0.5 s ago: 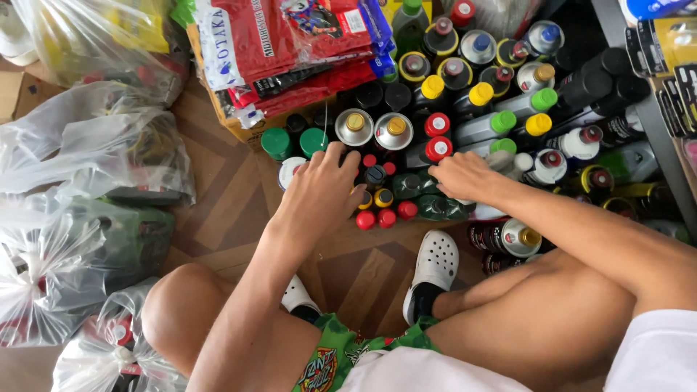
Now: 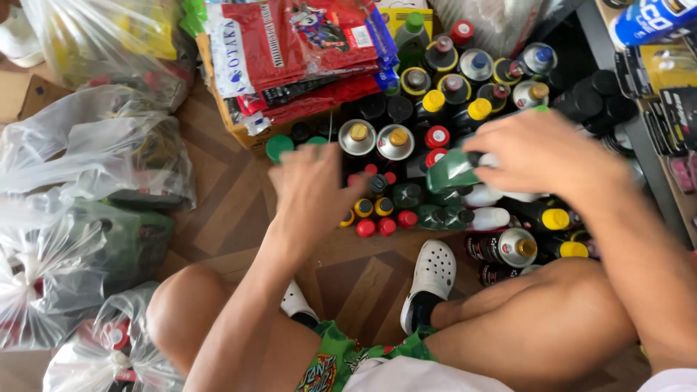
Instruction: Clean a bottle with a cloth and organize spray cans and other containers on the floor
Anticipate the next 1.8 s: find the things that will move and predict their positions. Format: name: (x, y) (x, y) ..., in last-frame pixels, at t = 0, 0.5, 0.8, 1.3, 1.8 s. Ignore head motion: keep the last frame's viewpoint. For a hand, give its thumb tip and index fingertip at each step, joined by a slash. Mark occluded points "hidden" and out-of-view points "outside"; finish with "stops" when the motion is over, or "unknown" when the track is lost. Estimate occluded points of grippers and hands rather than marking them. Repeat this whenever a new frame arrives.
clear green bottle with black cap: (454, 172) (405, 156) (365, 151) (339, 103) (371, 87)
grey cleaning cloth: (503, 185) (502, 123) (367, 114) (349, 100) (351, 151)
left hand: (365, 179)/(333, 150) (388, 175)/(402, 155) (346, 128)/(369, 123) (317, 109)/(358, 109) (334, 97)/(376, 106)
right hand: (485, 173)/(475, 153) (480, 95)/(454, 57) (385, 113)/(383, 67) (359, 159)/(335, 121) (373, 190)/(340, 167)

